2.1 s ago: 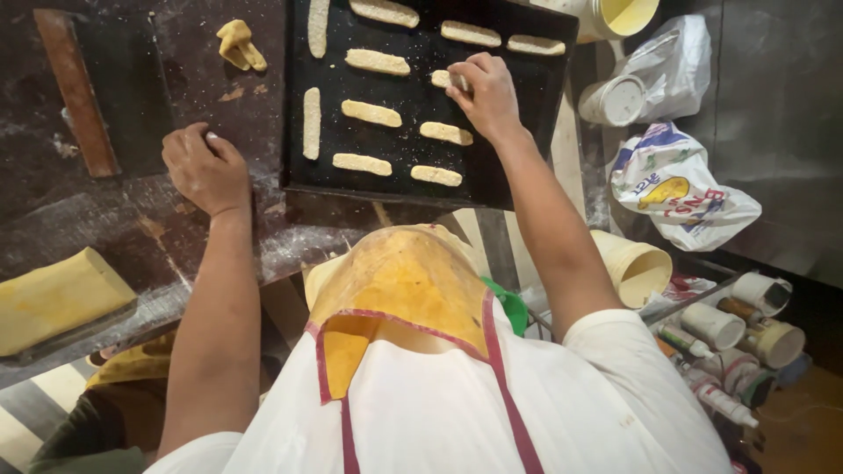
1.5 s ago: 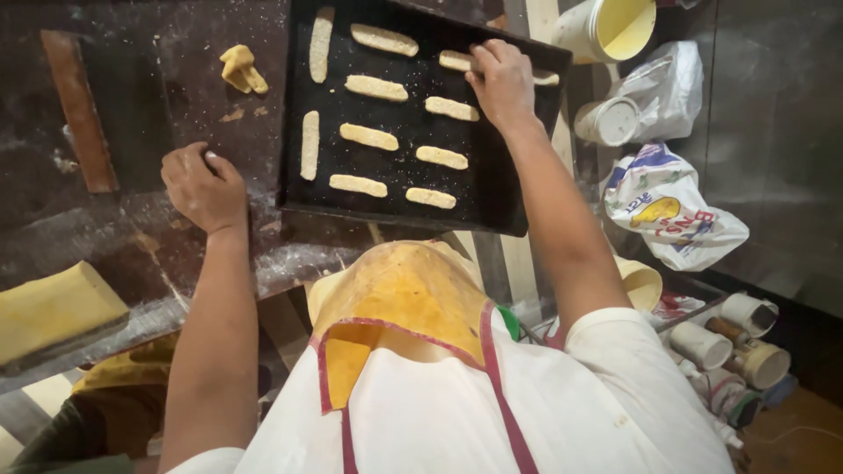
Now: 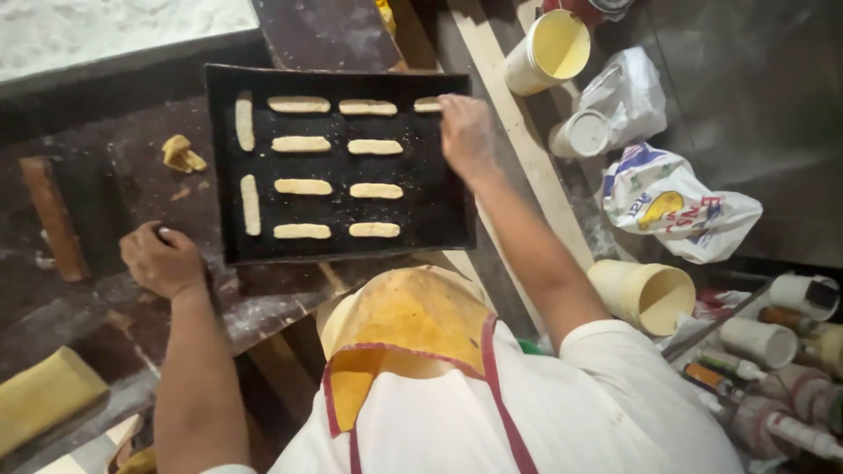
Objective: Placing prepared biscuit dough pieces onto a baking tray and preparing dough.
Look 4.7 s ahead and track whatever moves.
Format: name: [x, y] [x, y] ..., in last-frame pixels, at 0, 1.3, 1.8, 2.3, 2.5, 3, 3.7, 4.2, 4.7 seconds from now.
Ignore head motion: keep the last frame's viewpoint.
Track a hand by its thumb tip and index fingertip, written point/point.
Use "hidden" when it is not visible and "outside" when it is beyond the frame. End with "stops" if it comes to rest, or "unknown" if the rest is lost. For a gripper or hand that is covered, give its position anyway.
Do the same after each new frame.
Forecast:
biscuit dough strip: hidden hidden hidden hidden hidden outside [370, 204] [463, 162] [465, 168]
biscuit dough strip: [435, 105] [448, 123] stops
left hand: [166, 235]/[160, 228] [195, 254]/[192, 247] [194, 243]/[189, 235] [221, 220]/[214, 213] [222, 213]/[216, 204] [219, 209]/[211, 198] [360, 212]/[375, 210] [418, 155]/[415, 151] [407, 159]/[409, 151]
right hand: [445, 119]/[441, 98] [473, 151]/[481, 110] [440, 136]/[454, 95] outside outside outside [407, 214]/[399, 204] [486, 150]/[488, 132] [449, 162]/[440, 146]

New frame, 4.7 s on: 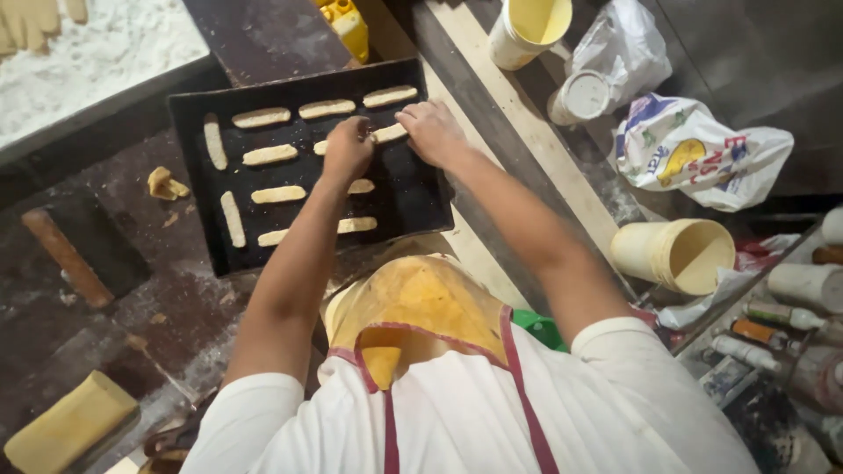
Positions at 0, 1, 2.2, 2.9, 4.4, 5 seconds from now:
biscuit dough strip: [389, 133] [419, 133] stops
biscuit dough strip: [323, 147] [327, 157] [355, 140] stops
left hand: [368, 136]/[369, 127] [212, 304]/[202, 295] [222, 298]/[216, 291] [218, 292]/[213, 289] [201, 262]/[194, 254] [292, 194]/[305, 187]
right hand: [410, 133]/[397, 117] [329, 167]/[331, 158] [371, 201]/[368, 189] [387, 221]/[374, 181] unknown

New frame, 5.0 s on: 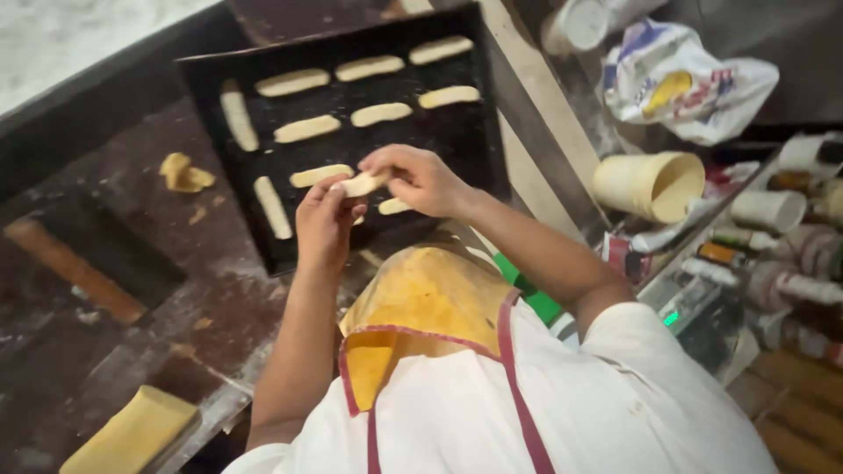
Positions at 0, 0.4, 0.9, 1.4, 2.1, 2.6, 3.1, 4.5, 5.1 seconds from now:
black baking tray: [345, 136] [345, 136] [345, 136] [345, 136] [345, 136] [345, 136] [345, 136] [345, 136] [353, 161]
biscuit dough strip: [449, 96] [449, 96] [449, 96] [449, 96] [449, 96] [449, 96] [449, 96] [449, 96] [427, 117]
biscuit dough strip: [362, 183] [472, 179] [461, 186] [448, 176] [378, 112] [378, 112] [378, 112] [378, 112] [444, 175]
biscuit dough strip: hidden hidden hidden hidden outside outside outside [454, 213] [450, 201]
biscuit dough strip: [381, 115] [381, 115] [381, 115] [381, 115] [381, 115] [381, 115] [381, 115] [381, 115] [368, 141]
biscuit dough strip: [369, 67] [369, 67] [369, 67] [369, 67] [369, 67] [369, 67] [369, 67] [369, 67] [356, 104]
biscuit dough strip: [440, 50] [440, 50] [440, 50] [440, 50] [440, 50] [440, 50] [440, 50] [440, 50] [423, 88]
biscuit dough strip: [394, 168] [394, 168] [394, 168] [394, 168] [394, 168] [394, 168] [394, 168] [394, 168] [380, 186]
left hand: [336, 183]/[346, 174] [452, 183]/[447, 178] [389, 210]/[383, 197] [263, 294]/[251, 283] [222, 249]/[214, 240] [211, 241]/[199, 230] [208, 235]/[200, 227] [448, 227]/[446, 216] [269, 252]/[258, 255]
right hand: [386, 182]/[370, 172] [506, 177]/[500, 160] [463, 194]/[457, 176] [447, 175]/[442, 161] outside unknown

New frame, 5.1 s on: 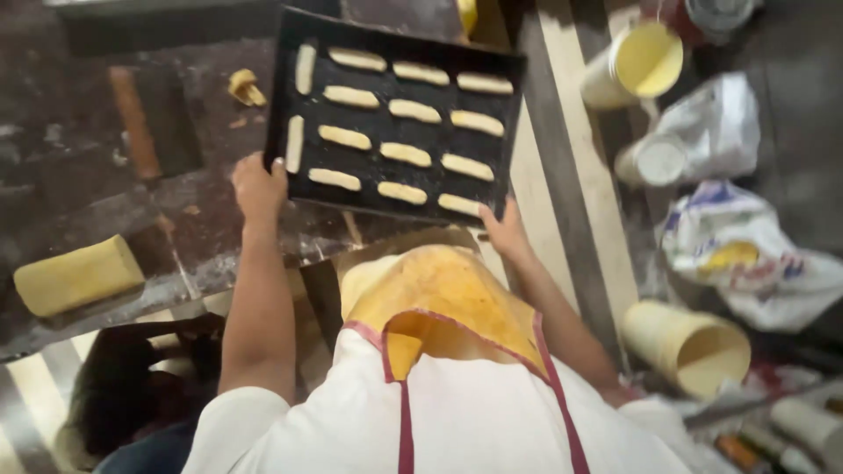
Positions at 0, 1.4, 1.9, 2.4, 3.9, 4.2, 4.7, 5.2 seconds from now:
dough scraper with wooden handle: [155, 121] [155, 121] [155, 121] outside [262, 115] [257, 118] [203, 129] [138, 107]
right hand: [484, 204]/[495, 196] outside outside outside outside outside outside [246, 6]/outside

